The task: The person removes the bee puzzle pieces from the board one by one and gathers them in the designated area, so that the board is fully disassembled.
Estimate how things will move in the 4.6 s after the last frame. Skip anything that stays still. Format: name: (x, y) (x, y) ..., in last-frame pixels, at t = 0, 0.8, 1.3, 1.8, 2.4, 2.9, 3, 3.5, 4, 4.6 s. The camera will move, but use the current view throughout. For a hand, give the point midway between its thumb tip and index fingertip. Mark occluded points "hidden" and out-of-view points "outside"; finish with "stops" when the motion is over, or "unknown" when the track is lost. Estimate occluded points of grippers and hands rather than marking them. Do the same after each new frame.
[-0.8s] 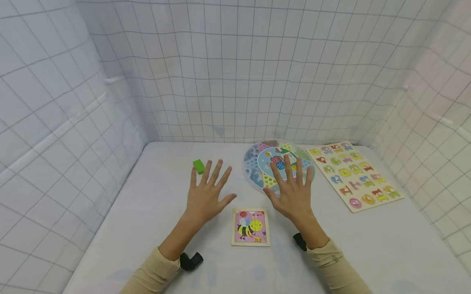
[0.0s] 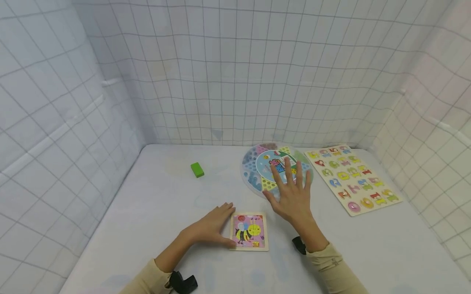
right hand: (260, 178) (260, 177) (247, 194) (234, 214) stops

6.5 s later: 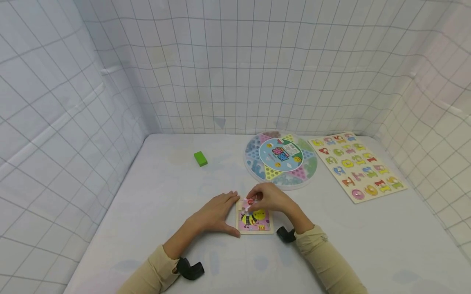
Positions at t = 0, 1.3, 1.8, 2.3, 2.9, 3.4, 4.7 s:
pink corner puzzle piece with red flower: (249, 203) (286, 205) (286, 204) (285, 204) (285, 204) hidden hidden
right hand: (241, 206) (278, 205) (278, 204) (277, 204) (273, 204) (257, 206) (244, 205)

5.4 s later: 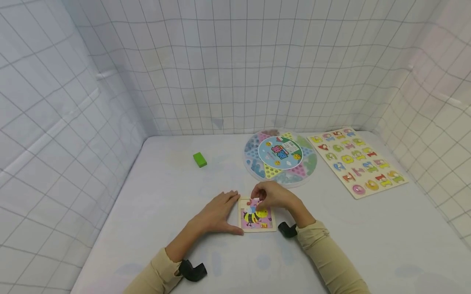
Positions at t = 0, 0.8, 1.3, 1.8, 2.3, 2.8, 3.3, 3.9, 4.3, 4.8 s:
pink edge puzzle piece with blue wing tip: (255, 203) (255, 202) (254, 202) (256, 202) (266, 199) (281, 200) (296, 202) stops
right hand: (247, 204) (246, 204) (246, 204) (248, 203) (259, 201) (273, 202) (288, 202) stops

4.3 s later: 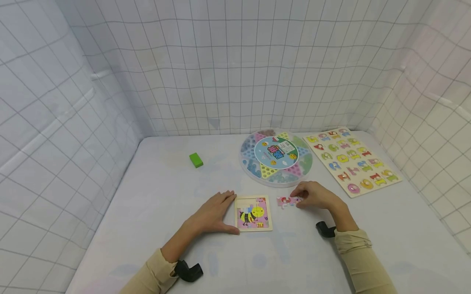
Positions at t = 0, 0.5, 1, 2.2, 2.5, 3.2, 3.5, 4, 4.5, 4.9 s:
right hand: (286, 202) (286, 201) (272, 199) (253, 204) stops

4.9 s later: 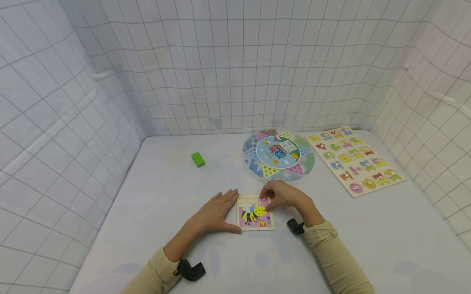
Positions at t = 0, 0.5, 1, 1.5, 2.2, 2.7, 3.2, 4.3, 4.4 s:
pink corner puzzle piece with yellow tab: (263, 202) (263, 201) (264, 201) (264, 201) (264, 202) (280, 202) (303, 199) (308, 200) (308, 201)
right hand: (255, 205) (255, 203) (256, 202) (256, 202) (257, 202) (273, 202) (296, 199) (301, 199) (301, 200)

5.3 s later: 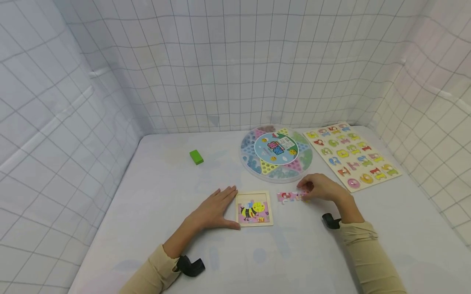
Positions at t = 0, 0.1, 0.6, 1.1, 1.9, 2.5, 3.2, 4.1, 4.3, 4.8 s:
right hand: (292, 193) (288, 193) (265, 198) (243, 204) (235, 211) (235, 211) (236, 211) (236, 210) stops

